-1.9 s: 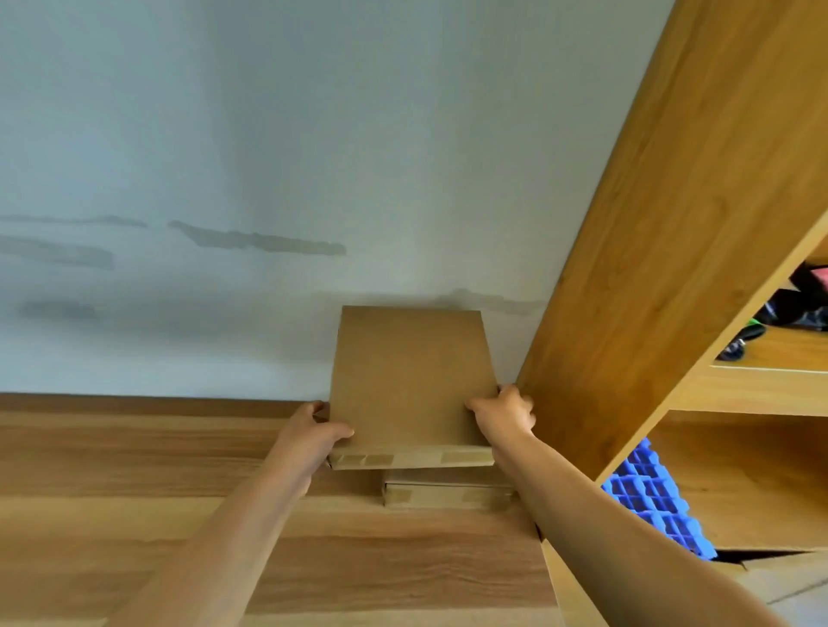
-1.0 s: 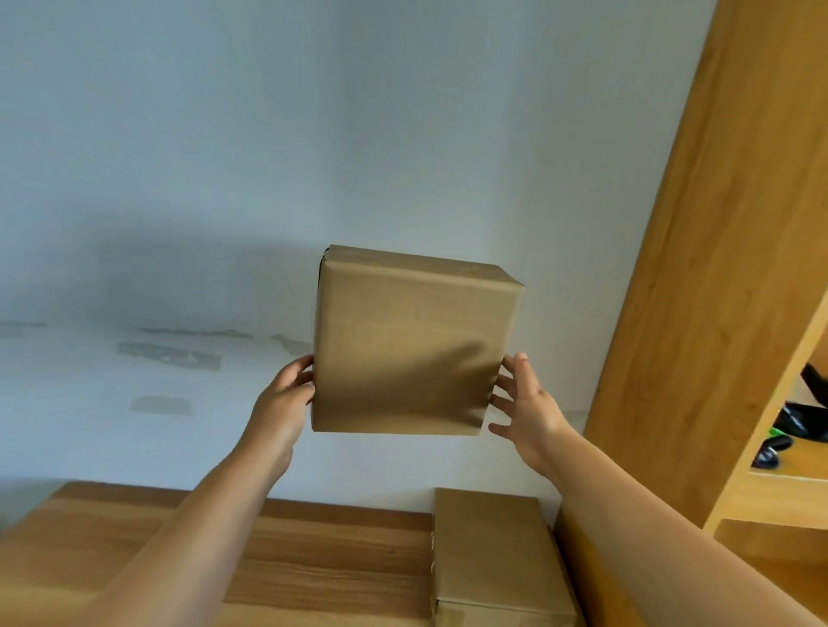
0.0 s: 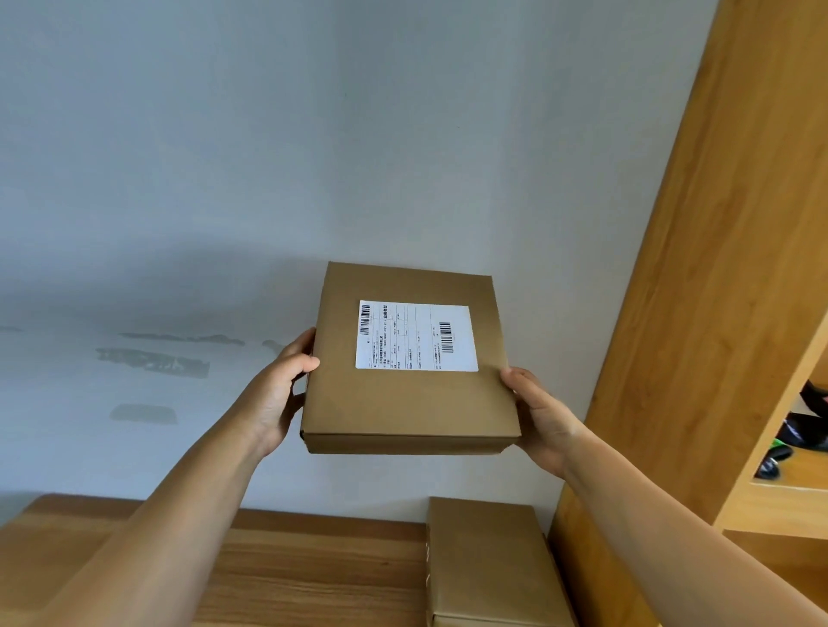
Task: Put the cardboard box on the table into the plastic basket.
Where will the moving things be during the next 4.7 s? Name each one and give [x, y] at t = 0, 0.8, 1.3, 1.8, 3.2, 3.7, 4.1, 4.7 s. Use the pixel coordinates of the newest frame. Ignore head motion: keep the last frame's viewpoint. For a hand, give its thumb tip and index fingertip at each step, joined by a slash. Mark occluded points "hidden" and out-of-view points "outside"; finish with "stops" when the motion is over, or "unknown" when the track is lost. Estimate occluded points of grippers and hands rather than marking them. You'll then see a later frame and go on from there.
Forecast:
flat brown cardboard box with shipping label: [409, 358] [414, 334] [402, 333] [406, 378] hidden hidden hidden hidden
left hand: [315, 364]/[333, 326] [354, 385]/[292, 374] [381, 401]/[357, 385] [346, 427]/[320, 395] unknown
right hand: [497, 375]/[486, 379] [460, 388]/[478, 368] [472, 377]/[517, 351] [493, 393]/[494, 366] outside outside outside outside

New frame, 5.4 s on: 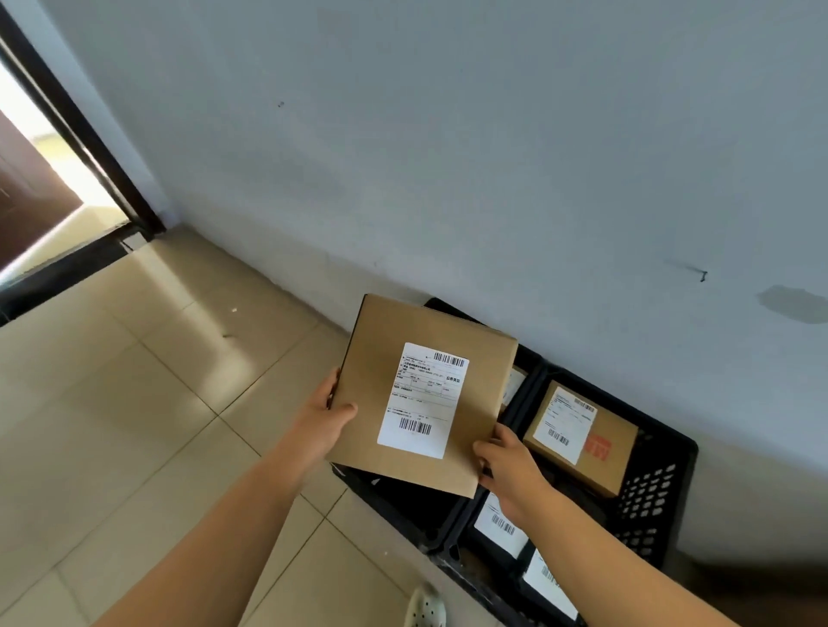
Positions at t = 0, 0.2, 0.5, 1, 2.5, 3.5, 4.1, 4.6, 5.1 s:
flat brown cardboard box with shipping label: [423, 394] [426, 408] [418, 427] [408, 434] [426, 388] [448, 433] [455, 444] stops
left hand: [352, 405]/[344, 365] [362, 402]/[361, 373] [365, 407]/[369, 387] [361, 416]/[366, 401] [380, 331]/[387, 360] [420, 456]/[431, 427] [427, 471]/[438, 440] [422, 466]/[433, 443] [424, 428]/[435, 413]
right hand: [474, 451]/[474, 425] [464, 461]/[467, 442] [445, 481]/[455, 468] [424, 478]/[455, 476] [489, 409]/[480, 407] [424, 465]/[464, 447] [435, 473]/[460, 449] [436, 468]/[458, 442] [454, 462]/[479, 431]

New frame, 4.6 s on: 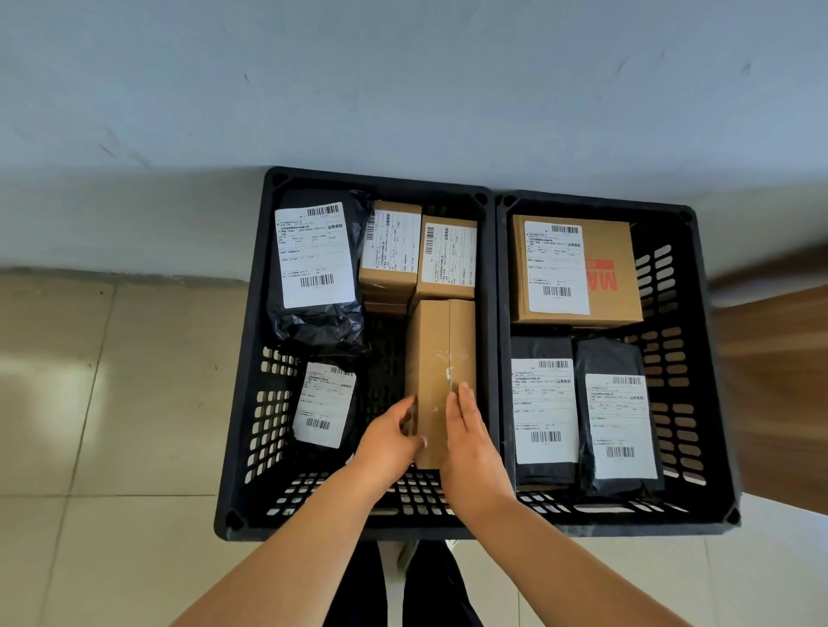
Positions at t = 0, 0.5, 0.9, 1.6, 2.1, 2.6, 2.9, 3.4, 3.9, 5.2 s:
left hand: [422, 442]/[412, 395] [411, 416]/[407, 372] [455, 437]/[464, 384] outside unknown
right hand: [447, 439]/[455, 383] [493, 443]/[503, 373] [594, 502]/[610, 427] outside unknown

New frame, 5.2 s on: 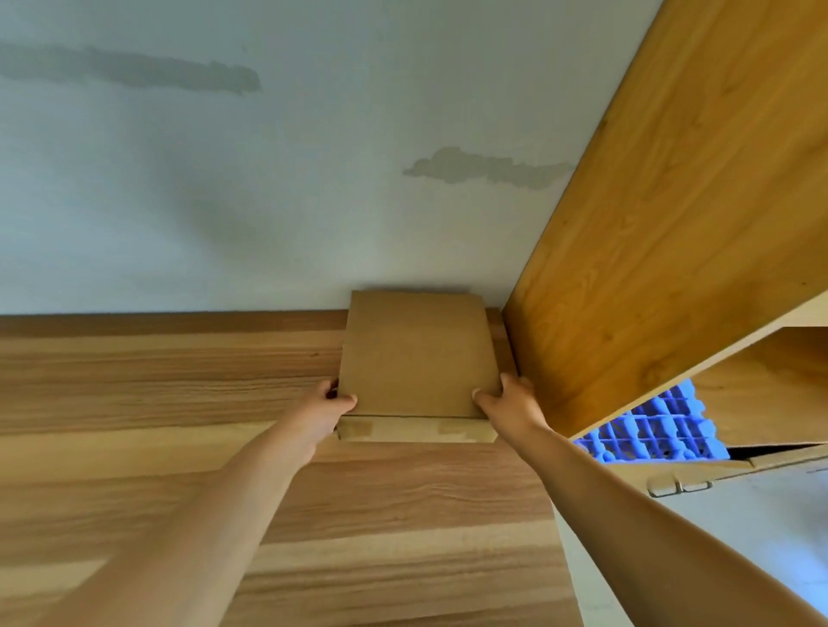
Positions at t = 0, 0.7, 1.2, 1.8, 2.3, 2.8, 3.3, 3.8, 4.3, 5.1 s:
brown cardboard box with shiny tape and label: [417, 365] [277, 239] outside outside outside outside outside outside outside outside
left hand: [354, 403]/[348, 386] [127, 378]/[87, 285] outside unknown
right hand: [472, 390]/[492, 382] [379, 333]/[429, 273] [279, 83]/outside outside outside unknown

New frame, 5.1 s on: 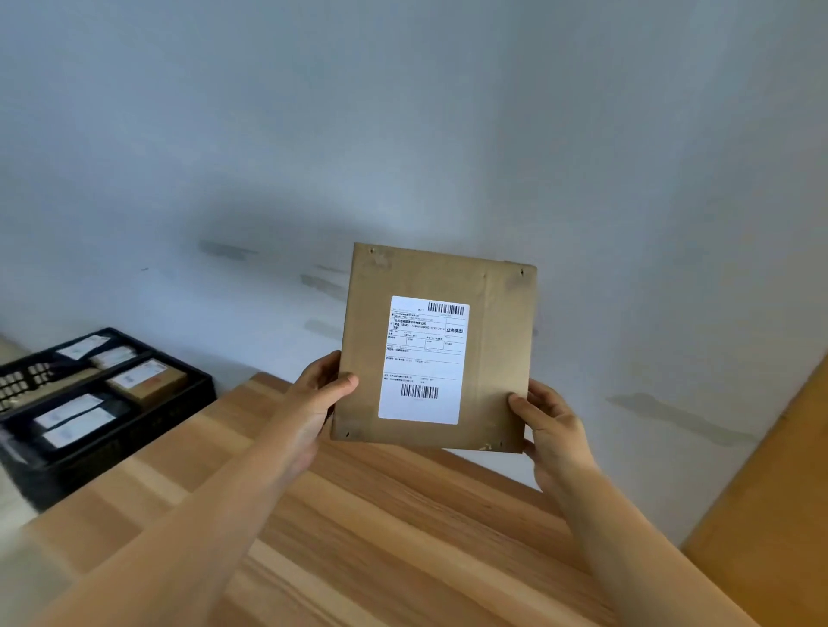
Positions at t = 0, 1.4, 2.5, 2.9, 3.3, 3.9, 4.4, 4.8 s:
brown cardboard box with shiny tape and label: [436, 348] outside outside outside outside outside outside [11, 329]
left hand: [356, 379]/[352, 353] outside outside outside outside outside outside outside/[10, 320]
right hand: [511, 401]/[515, 381] outside outside outside outside/[20, 278] outside/[11, 290] outside/[7, 311] outside/[18, 330]

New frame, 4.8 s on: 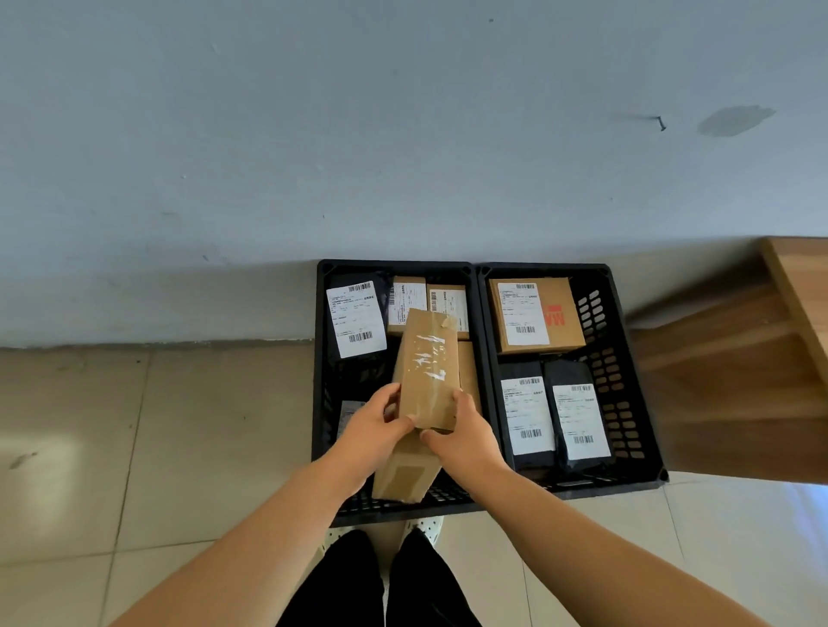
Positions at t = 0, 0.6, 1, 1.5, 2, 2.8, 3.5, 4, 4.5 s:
left hand: [416, 413]/[412, 383] [407, 432]/[400, 392] [401, 417]/[393, 392] [429, 451]/[410, 379] [427, 457]/[420, 385] [414, 447]/[405, 392] [353, 366]/[354, 322] [393, 438]/[409, 392] [459, 459]/[470, 419]
right hand: [420, 429]/[446, 387] [429, 454]/[431, 412] [435, 443]/[425, 408] [461, 447]/[453, 388] [462, 440]/[453, 384] [423, 455]/[420, 391] [430, 456]/[420, 393] [448, 450]/[442, 393] [560, 492]/[563, 441]

